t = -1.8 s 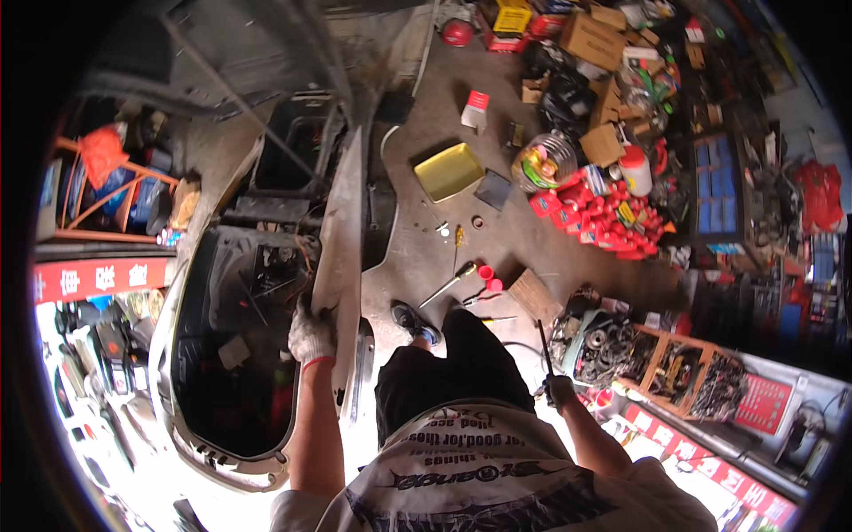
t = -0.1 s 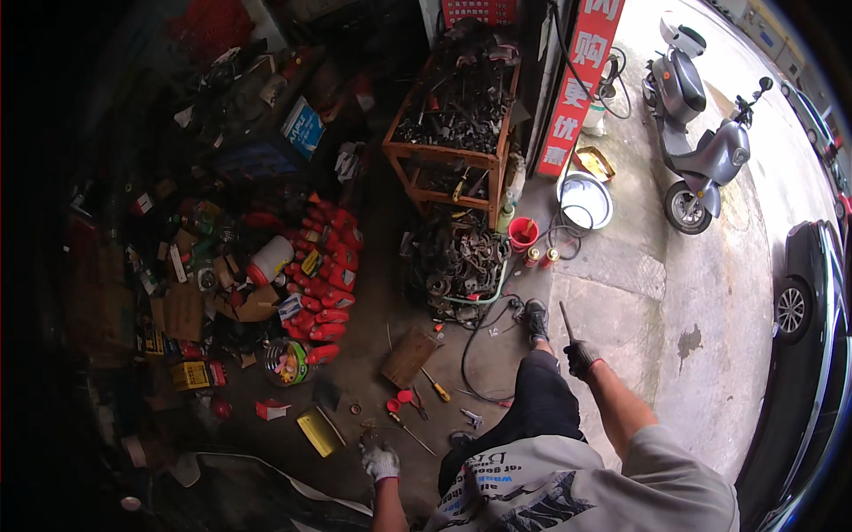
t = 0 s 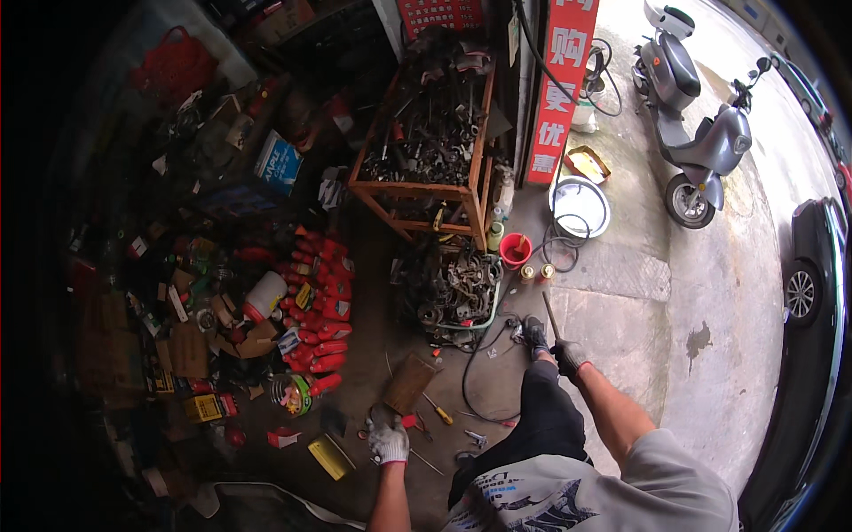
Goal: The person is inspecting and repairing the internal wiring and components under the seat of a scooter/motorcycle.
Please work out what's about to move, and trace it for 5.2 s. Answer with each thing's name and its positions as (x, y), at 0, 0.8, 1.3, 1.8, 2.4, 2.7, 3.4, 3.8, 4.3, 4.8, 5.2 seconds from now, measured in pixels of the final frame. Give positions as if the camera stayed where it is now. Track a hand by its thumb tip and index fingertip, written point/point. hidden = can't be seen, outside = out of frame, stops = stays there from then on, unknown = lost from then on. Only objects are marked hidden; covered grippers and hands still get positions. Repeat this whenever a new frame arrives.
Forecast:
left hand: (396, 420)/(374, 413) (460, 188)/(443, 177) (461, 182)/(447, 171) (478, 190)/(463, 168) (434, 468)/(425, 467) (411, 522)/(408, 518) outside outside outside outside outside
right hand: (552, 340)/(548, 351) (486, 227)/(490, 235) (479, 226)/(478, 230) (505, 244)/(504, 246) (584, 306)/(587, 305) (470, 402)/(471, 394) (343, 453)/(344, 453) (316, 524)/(317, 523) outside outside outside

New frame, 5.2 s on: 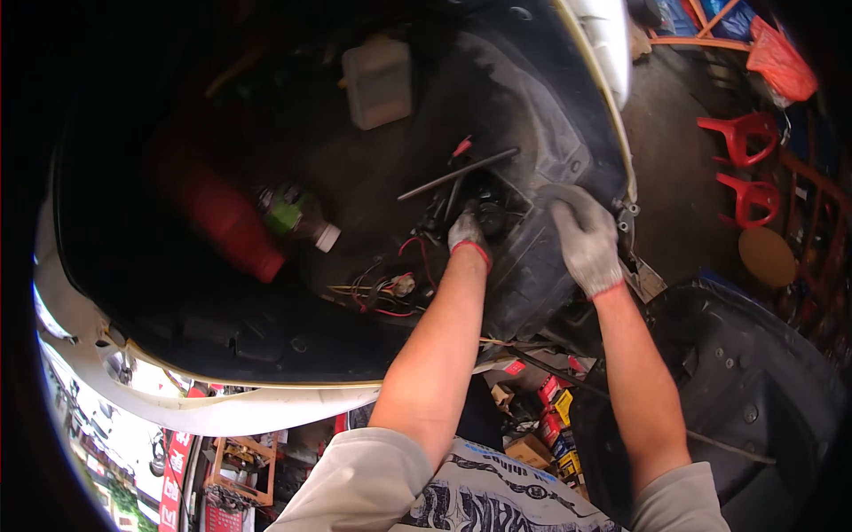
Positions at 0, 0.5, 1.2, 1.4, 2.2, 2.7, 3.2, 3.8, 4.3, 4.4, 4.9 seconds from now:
left hand: (473, 200)/(482, 202) (471, 190)/(487, 192) (458, 186)/(480, 197) (454, 190)/(476, 196) (471, 195)/(482, 201) (458, 190)/(472, 191) (459, 203)/(477, 204) (474, 201)/(482, 203) (473, 203)/(483, 207) (475, 201)/(485, 204) (463, 197)/(475, 202)
right hand: (567, 205)/(558, 192) (641, 231)/(641, 227) (626, 216)/(623, 216) (628, 218)/(625, 218) (626, 220)/(625, 218) (630, 222)/(628, 219) (627, 223)/(626, 218) (625, 226)/(628, 218) (627, 224)/(629, 216) (626, 225)/(629, 216) (633, 217)/(630, 216)

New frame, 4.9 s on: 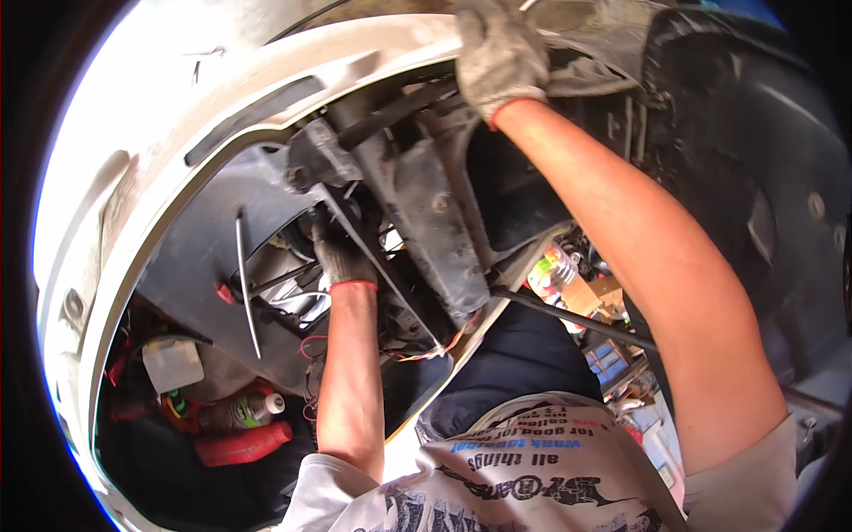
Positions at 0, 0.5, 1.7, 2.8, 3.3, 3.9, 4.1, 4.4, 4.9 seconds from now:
left hand: (321, 208)/(338, 190) (319, 204)/(349, 185) (352, 252)/(365, 232) (326, 206)/(315, 199) (339, 214)/(333, 203) (340, 215)/(328, 199) (331, 213)/(323, 203) (347, 239)/(320, 190) (374, 247)/(336, 204)
right hand: (467, 11)/(469, 9) (469, 1)/(472, 6) (463, 5)/(468, 5) (473, 1)/(477, 5) (475, 6)/(482, 12) (477, 6)/(481, 10) (479, 7)/(483, 7) (478, 18)/(476, 4) (490, 5)/(485, 0)

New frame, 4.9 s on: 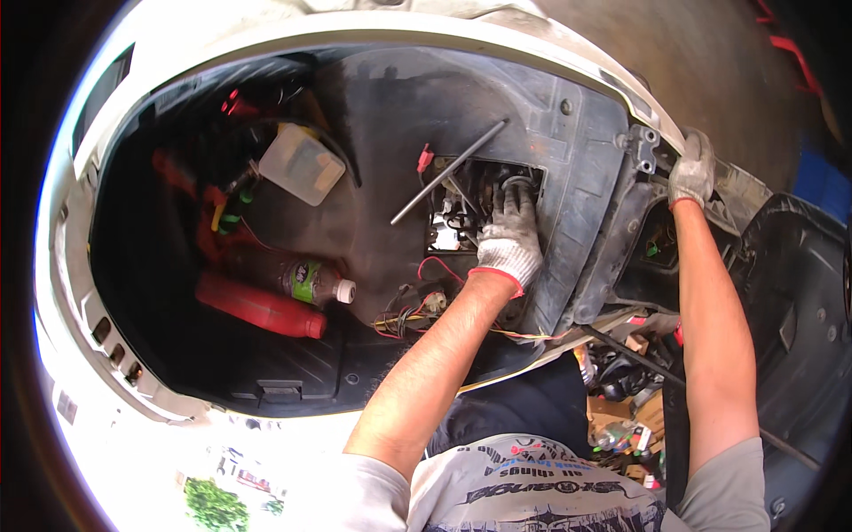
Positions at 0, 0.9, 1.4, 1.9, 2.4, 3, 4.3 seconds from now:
left hand: (521, 234)/(515, 184) (541, 220)/(527, 185) (551, 211)/(540, 183) (546, 213)/(538, 186) (550, 221)/(534, 184) (540, 229)/(525, 184) (520, 189)/(522, 183)
right hand: (693, 136)/(687, 129) (693, 125)/(686, 128) (708, 124)/(703, 119) (700, 122)/(690, 123) (701, 127)/(694, 128) (704, 133)/(693, 129) (705, 124)/(692, 120)

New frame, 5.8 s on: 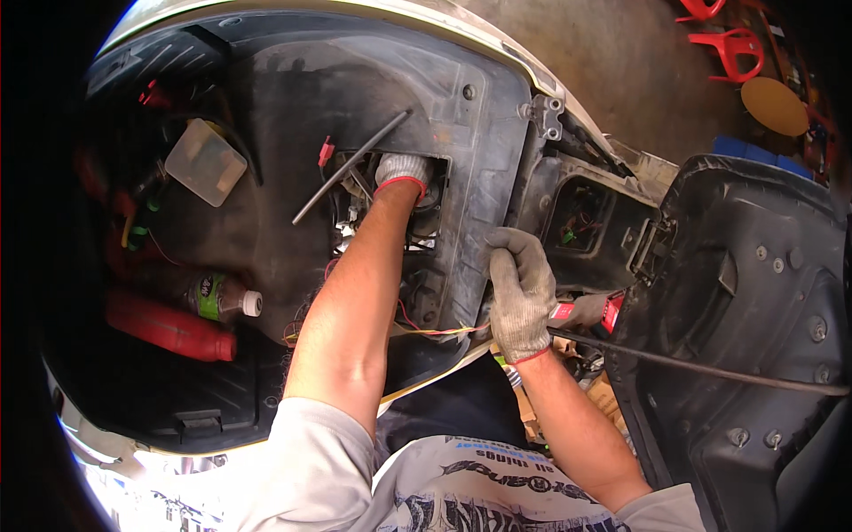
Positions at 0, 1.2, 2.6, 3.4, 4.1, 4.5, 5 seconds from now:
left hand: (428, 132)/(418, 125) (403, 179)/(404, 170) (323, 283)/(320, 260) (280, 325)/(280, 298) (290, 319)/(291, 290) (300, 317)/(298, 289) (416, 205)/(398, 167)
right hand: (503, 255)/(495, 241) (492, 278)/(488, 266) (417, 185)/(420, 178) (412, 185)/(409, 183) (420, 260)/(426, 232) (425, 259)/(430, 232) (446, 206)/(445, 181)

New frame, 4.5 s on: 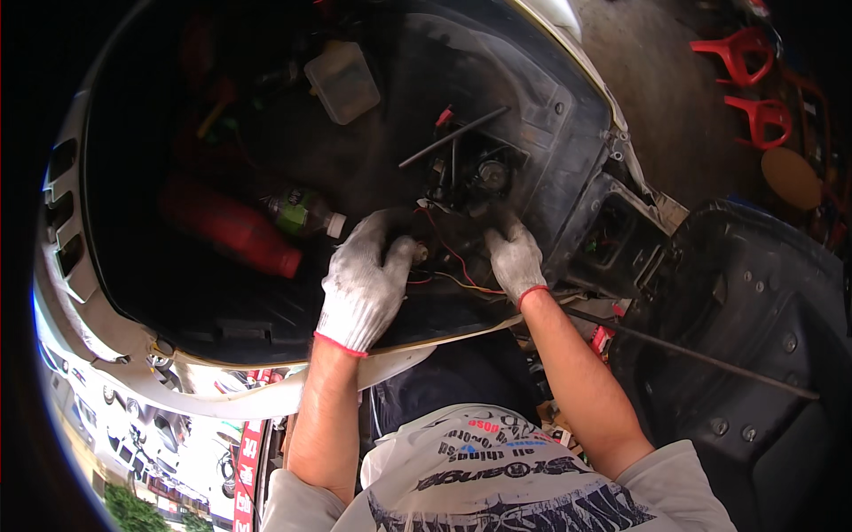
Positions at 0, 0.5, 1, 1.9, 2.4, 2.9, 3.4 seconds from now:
left hand: (406, 239)/(404, 217) (487, 186)/(477, 151) (493, 184)/(488, 177) (474, 172)/(483, 165) (478, 161)/(476, 153) (477, 183)/(474, 175) (432, 300)/(419, 280)
right hand: (493, 228)/(498, 209) (523, 190)/(523, 171) (494, 171)/(499, 166) (488, 168)/(499, 163) (471, 165)/(489, 154) (492, 239)/(500, 215) (543, 317)/(537, 304)

